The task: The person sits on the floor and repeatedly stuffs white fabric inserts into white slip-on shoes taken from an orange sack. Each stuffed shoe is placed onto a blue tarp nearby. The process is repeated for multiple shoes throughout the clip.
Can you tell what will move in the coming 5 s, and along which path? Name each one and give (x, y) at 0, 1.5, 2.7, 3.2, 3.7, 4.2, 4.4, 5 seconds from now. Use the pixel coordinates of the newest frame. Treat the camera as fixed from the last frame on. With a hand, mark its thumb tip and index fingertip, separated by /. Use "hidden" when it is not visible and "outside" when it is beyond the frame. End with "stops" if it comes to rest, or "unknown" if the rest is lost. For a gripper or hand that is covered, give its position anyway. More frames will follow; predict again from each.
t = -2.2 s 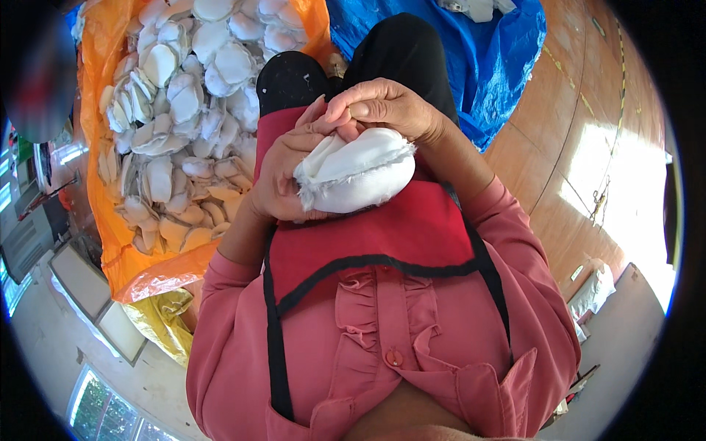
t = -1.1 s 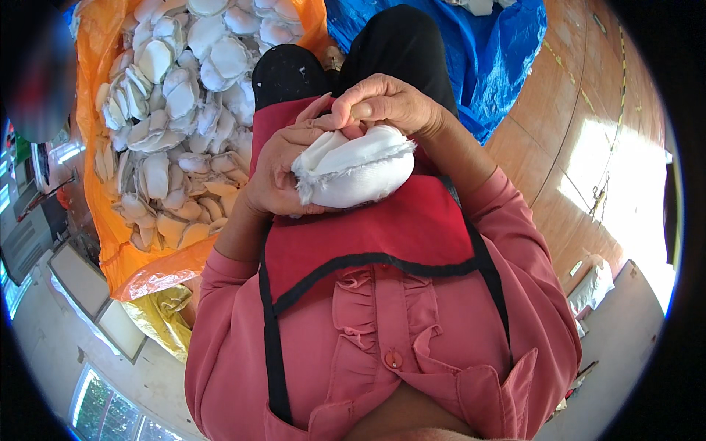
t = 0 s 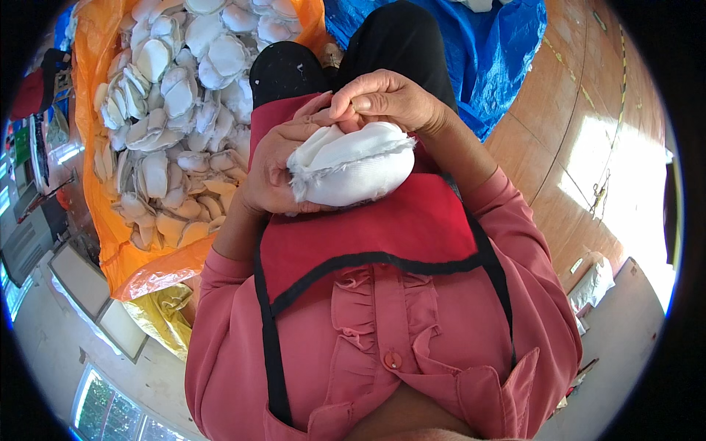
white sewn fabric shell: (352, 164) (353, 166) (355, 165) (349, 163) (340, 118) (325, 95) stops
left hand: (326, 216)/(349, 145) (334, 214)/(356, 149) (338, 210)/(354, 150) (330, 194)/(344, 160) (334, 154)/(332, 159) (345, 139)/(347, 131) stops
right hand: (360, 99)/(331, 115) (355, 114)/(332, 125) (355, 113)/(334, 119) (356, 80)/(331, 88) (369, 57)/(343, 44) (357, 94)/(314, 92) (354, 100)/(313, 99) (353, 105)/(319, 110)

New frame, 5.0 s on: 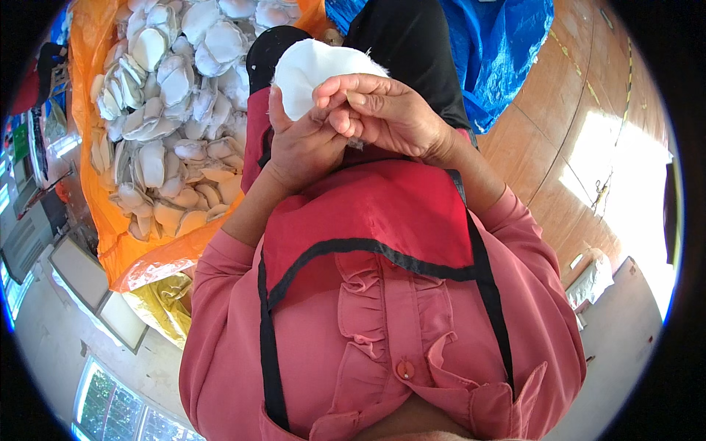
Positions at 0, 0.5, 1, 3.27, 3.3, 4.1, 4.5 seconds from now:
white sewn fabric shell: (320, 82) (317, 81) (316, 81) (327, 153) (324, 150) (312, 170) (313, 162)
left hand: (345, 126)/(351, 115) (345, 124)/(352, 114) (346, 124)/(352, 117) (301, 163)/(315, 137) (296, 159)/(310, 133) (281, 180)/(314, 153) (274, 182)/(307, 140)
right hand: (353, 89)/(316, 95) (357, 86)/(314, 85) (353, 81)/(318, 88) (316, 108)/(306, 130) (314, 105)/(304, 127) (315, 142)/(315, 154) (355, 167)/(317, 156)

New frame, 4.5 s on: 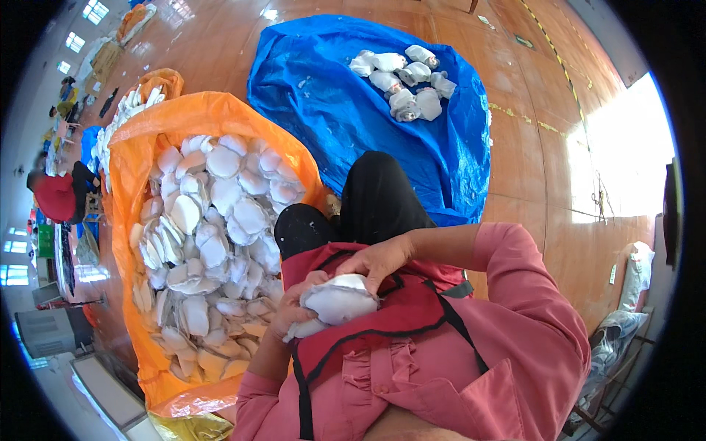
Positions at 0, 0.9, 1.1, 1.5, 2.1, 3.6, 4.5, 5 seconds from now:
white sewn fabric shell: (336, 301) (339, 302) (339, 309) (335, 315) (339, 313) (329, 295) (326, 285) (321, 283)
left hand: (312, 318)/(330, 287) (341, 307)/(334, 282) (339, 320)/(336, 293) (336, 317)/(326, 306) (340, 331)/(330, 308) (320, 308)/(312, 291) (311, 293)/(301, 281) (308, 293)/(295, 278)
right hand: (364, 296)/(339, 297) (346, 288)/(338, 284) (365, 301)/(337, 291) (361, 319)/(332, 295) (365, 303)/(330, 301) (341, 288)/(318, 282) (338, 275)/(316, 262) (327, 280)/(313, 262)

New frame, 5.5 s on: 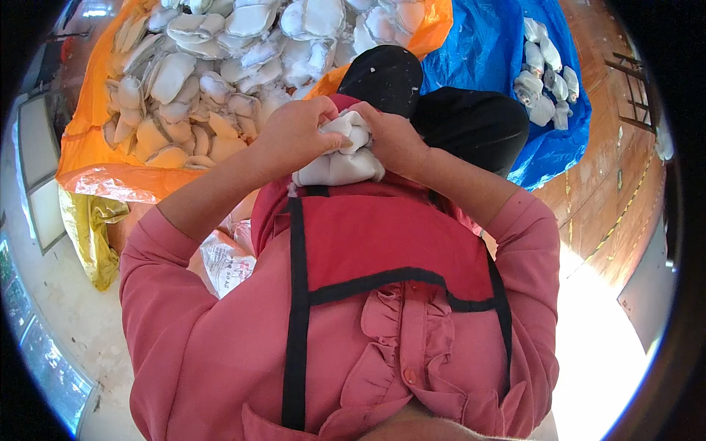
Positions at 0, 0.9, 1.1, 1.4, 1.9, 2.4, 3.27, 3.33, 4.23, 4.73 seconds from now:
left hand: (346, 141)/(330, 122) (336, 148)/(341, 127) (339, 149)/(340, 126) (337, 156)/(328, 131) (337, 156)/(333, 134) (335, 150)/(331, 129) (326, 150)/(329, 129) (330, 151)/(328, 129) (331, 150)/(331, 130) (335, 152)/(338, 139)
right hand: (362, 135)/(354, 116) (367, 152)/(361, 131) (362, 143)/(363, 124) (362, 139)/(367, 128) (366, 147)/(366, 138) (362, 149)/(366, 131) (359, 142)/(362, 124) (361, 143)/(362, 126) (356, 145)/(359, 130) (366, 144)/(364, 140)

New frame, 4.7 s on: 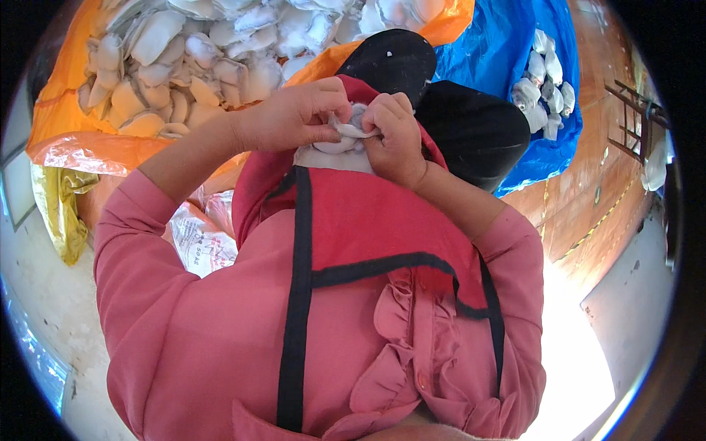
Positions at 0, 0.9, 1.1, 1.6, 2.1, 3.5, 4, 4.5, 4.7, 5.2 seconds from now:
white sewn fabric shell: (344, 138) (375, 148) (379, 155) (375, 148) (388, 141) (381, 141) (374, 141) (368, 124) (353, 120) (374, 76)
left hand: (336, 136)/(341, 123) (344, 179)/(359, 159) (351, 184)/(374, 164) (356, 169)/(368, 114) (375, 133)/(375, 107) (365, 126)/(370, 105) (365, 131)/(372, 111) (359, 99)/(363, 66) (334, 90)/(331, 57) (337, 84)/(329, 52)
right hand: (368, 131)/(368, 128) (383, 162)/(382, 136) (391, 164)/(383, 141) (416, 137)/(401, 127) (420, 154)/(408, 141) (402, 161)/(396, 146) (393, 152)/(392, 133) (390, 133)/(383, 114) (393, 125)/(385, 112) (389, 96)/(377, 87)

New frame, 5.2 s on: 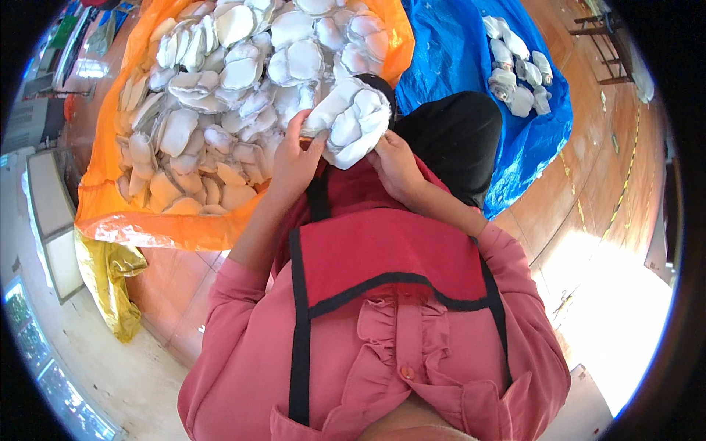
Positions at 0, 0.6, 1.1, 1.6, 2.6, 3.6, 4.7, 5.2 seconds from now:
white sewn fabric shell: (349, 120) (349, 115) (352, 108) (334, 129) (321, 127) (341, 149) (348, 146) (347, 144)
left hand: (321, 136)/(308, 113) (347, 149)/(325, 123) (328, 106)/(326, 98) (310, 130)/(306, 120) (346, 158)/(353, 137) (340, 170)/(353, 140) (345, 161)/(348, 129) (349, 167)/(348, 124)
right hand: (367, 132)/(356, 128) (370, 119)/(356, 117) (353, 122)/(342, 117) (344, 144)/(335, 139) (339, 149)/(337, 151) (357, 170)/(359, 173) (370, 156)/(366, 160) (367, 144)/(360, 129)

